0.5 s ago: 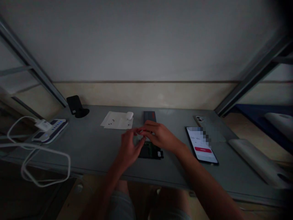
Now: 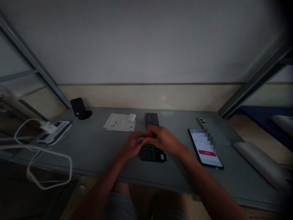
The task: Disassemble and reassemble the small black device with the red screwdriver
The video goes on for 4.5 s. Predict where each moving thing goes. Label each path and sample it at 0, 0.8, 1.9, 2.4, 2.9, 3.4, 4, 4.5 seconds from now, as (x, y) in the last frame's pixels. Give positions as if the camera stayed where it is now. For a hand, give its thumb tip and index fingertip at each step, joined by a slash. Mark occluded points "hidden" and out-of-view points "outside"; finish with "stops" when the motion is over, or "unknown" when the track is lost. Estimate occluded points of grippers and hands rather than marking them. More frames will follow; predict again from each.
red screwdriver: (149, 135) (149, 134) (147, 136) (146, 134) (146, 131) (151, 124) (155, 121) (156, 125)
black device base with circuit board: (153, 154) (152, 155) (153, 153) (153, 153) (150, 148) (148, 135) (149, 133) (151, 138)
left hand: (150, 140)/(150, 139) (149, 139)/(149, 139) (149, 137)/(149, 141) (135, 131)/(137, 130) (130, 125)/(131, 127) (129, 126)/(131, 125) (143, 123)/(143, 126) (147, 126)/(149, 128)
right hand: (143, 140)/(147, 138) (145, 138)/(148, 136) (146, 137)/(145, 139) (144, 137)/(143, 138) (144, 135)/(144, 136) (150, 126)/(148, 127) (154, 124)/(152, 123) (152, 127)/(150, 126)

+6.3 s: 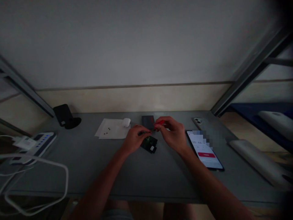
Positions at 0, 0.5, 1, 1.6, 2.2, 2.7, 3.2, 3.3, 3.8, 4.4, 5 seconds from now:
red screwdriver: (159, 123) (156, 125) (154, 128) (152, 130) (151, 132) (149, 134) (150, 134) (150, 133) (151, 131) (153, 130) (154, 130)
left hand: (150, 133)/(151, 133) (151, 134)/(151, 135) (154, 140)/(153, 140) (151, 138)/(154, 142) (149, 142)/(153, 144) (147, 143)/(150, 145) (149, 141)/(148, 145) (149, 141)/(148, 144) (152, 138)/(153, 139) stops
right hand: (156, 125)/(156, 123) (154, 128)/(154, 127) (153, 132)/(150, 131) (152, 133)/(148, 133) (150, 135)/(146, 136) (148, 138)/(145, 139) (150, 137)/(147, 139) (149, 137)/(147, 139) (151, 134)/(146, 135) (151, 134)/(151, 133) (151, 134)/(153, 134)

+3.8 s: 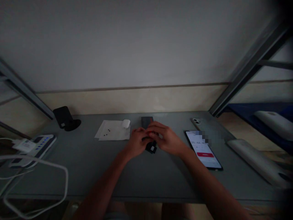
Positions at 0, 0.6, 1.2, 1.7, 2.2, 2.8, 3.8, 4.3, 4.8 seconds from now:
red screwdriver: (150, 132) (153, 131) (153, 131) (151, 131) (136, 121) (140, 129) (137, 127) (139, 127) (142, 129)
black device base with circuit board: (151, 146) (152, 146) (151, 146) (150, 146) (146, 144) (146, 141) (149, 134) (146, 136) (151, 137)
dark gray device cover: (147, 122) (147, 122) (147, 122) (147, 122) (146, 123) (166, 128) (171, 125) (158, 134) (157, 134)
left hand: (152, 138)/(152, 140) (154, 139)/(153, 139) (153, 138)/(153, 138) (154, 138)/(151, 139) (138, 125)/(141, 130) (144, 147)/(142, 130) (146, 144)/(140, 129) (150, 146)/(142, 129) (150, 141)/(144, 129)
right hand: (150, 135)/(145, 135) (150, 135)/(151, 134) (151, 134)/(153, 134) (149, 135)/(151, 134) (152, 128)/(148, 125) (169, 136)/(159, 125) (167, 127)/(165, 122) (162, 143)/(157, 130) unknown

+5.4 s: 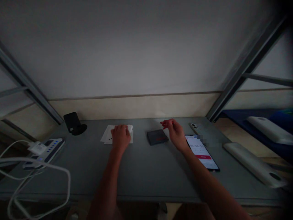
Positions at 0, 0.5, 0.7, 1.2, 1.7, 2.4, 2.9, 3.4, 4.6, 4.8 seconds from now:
red screwdriver: (164, 126) (159, 131) (158, 134) (163, 129) (169, 126) (160, 129) (160, 130) (162, 126) (160, 124) (155, 122)
left hand: (128, 131)/(128, 128) (112, 135)/(114, 134) (111, 134)/(112, 134) (141, 132)/(141, 133) (145, 132)/(148, 135) (145, 134)/(147, 138) (145, 134)/(148, 138) (152, 130)/(154, 131) (151, 132)/(154, 130) (151, 133)/(153, 131)
right hand: (167, 123)/(164, 127) (163, 145)/(157, 133) (161, 141)/(157, 134) (163, 128)/(161, 134) (166, 125)/(161, 122) (159, 129)/(157, 132) (158, 132)/(156, 133) (161, 128)/(159, 127) (160, 127)/(155, 124) (156, 124)/(153, 124)

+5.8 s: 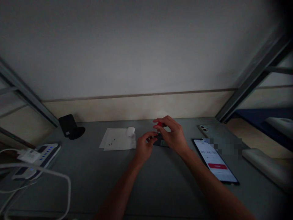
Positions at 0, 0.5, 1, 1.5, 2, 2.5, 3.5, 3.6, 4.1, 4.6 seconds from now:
red screwdriver: (160, 125) (159, 125) (159, 127) (159, 126) (158, 128) (162, 125) (182, 116) (182, 116) (184, 117) (186, 120)
black device base with circuit board: (161, 141) (160, 141) (161, 141) (161, 141) (160, 141) (161, 141) (170, 141) stops
dark gray device cover: (161, 140) (160, 139) (160, 140) (160, 139) (159, 140) (161, 139) (172, 140) stops
tiny black screw: (114, 139) (114, 139) (114, 139) (114, 139) (114, 139) (114, 139) hidden hidden (148, 120) (172, 127)
left hand: (157, 138)/(158, 136) (156, 138)/(158, 137) (156, 138)/(157, 136) (156, 138)/(157, 136) (156, 138)/(155, 134) (156, 139)/(158, 136) (113, 139)/(114, 140) (113, 139)/(113, 141) (144, 119)/(145, 121) (168, 128)/(170, 130)
right hand: (157, 126)/(154, 124) (155, 128)/(155, 126) (159, 127)/(153, 125) (158, 126)/(154, 125) (158, 128)/(153, 127) (160, 125)/(159, 124) (181, 117)/(175, 115) (181, 117)/(175, 115) (195, 112)/(186, 114) (198, 112)/(189, 117)

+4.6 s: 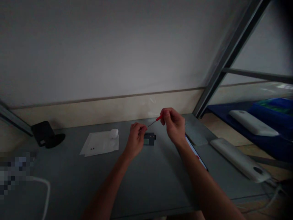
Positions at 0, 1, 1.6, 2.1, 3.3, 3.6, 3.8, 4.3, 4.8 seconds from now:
red screwdriver: (157, 119) (155, 126) (154, 127) (154, 128) (154, 128) (154, 128) (154, 128) (154, 125) (154, 125)
left hand: (145, 128)/(147, 130) (152, 134)/(152, 135) (154, 136)/(151, 135) (153, 137)/(152, 136) (152, 135)/(152, 137) (152, 135)/(153, 137) (152, 135)/(153, 137) (152, 137)/(153, 137) (152, 138)/(153, 136)
right hand: (165, 111)/(161, 116) (156, 119)/(155, 124) (154, 122)/(154, 126) (153, 124)/(152, 128) (153, 123)/(152, 128) (153, 124)/(151, 128) (152, 123)/(151, 127) (150, 125)/(148, 124) (153, 124)/(147, 124)

